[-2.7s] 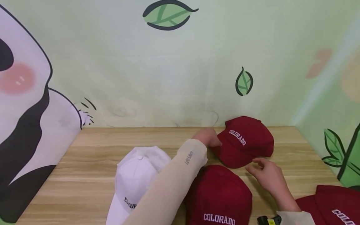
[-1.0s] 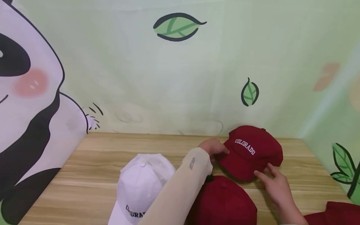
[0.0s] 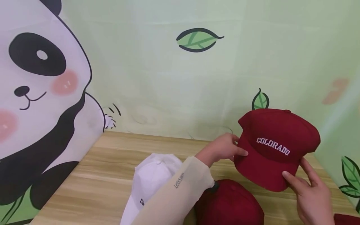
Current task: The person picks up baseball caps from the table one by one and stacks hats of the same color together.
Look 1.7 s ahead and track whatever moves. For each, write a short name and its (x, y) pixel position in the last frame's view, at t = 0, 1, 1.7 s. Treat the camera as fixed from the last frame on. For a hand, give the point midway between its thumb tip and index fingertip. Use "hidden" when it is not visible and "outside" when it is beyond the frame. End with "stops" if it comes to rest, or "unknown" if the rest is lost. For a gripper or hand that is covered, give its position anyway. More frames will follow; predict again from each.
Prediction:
dark red COLORADO baseball cap: (275, 148) (245, 176) (240, 188)
left hand: (239, 147) (211, 170) (207, 181)
right hand: (281, 159) (260, 183) (258, 194)

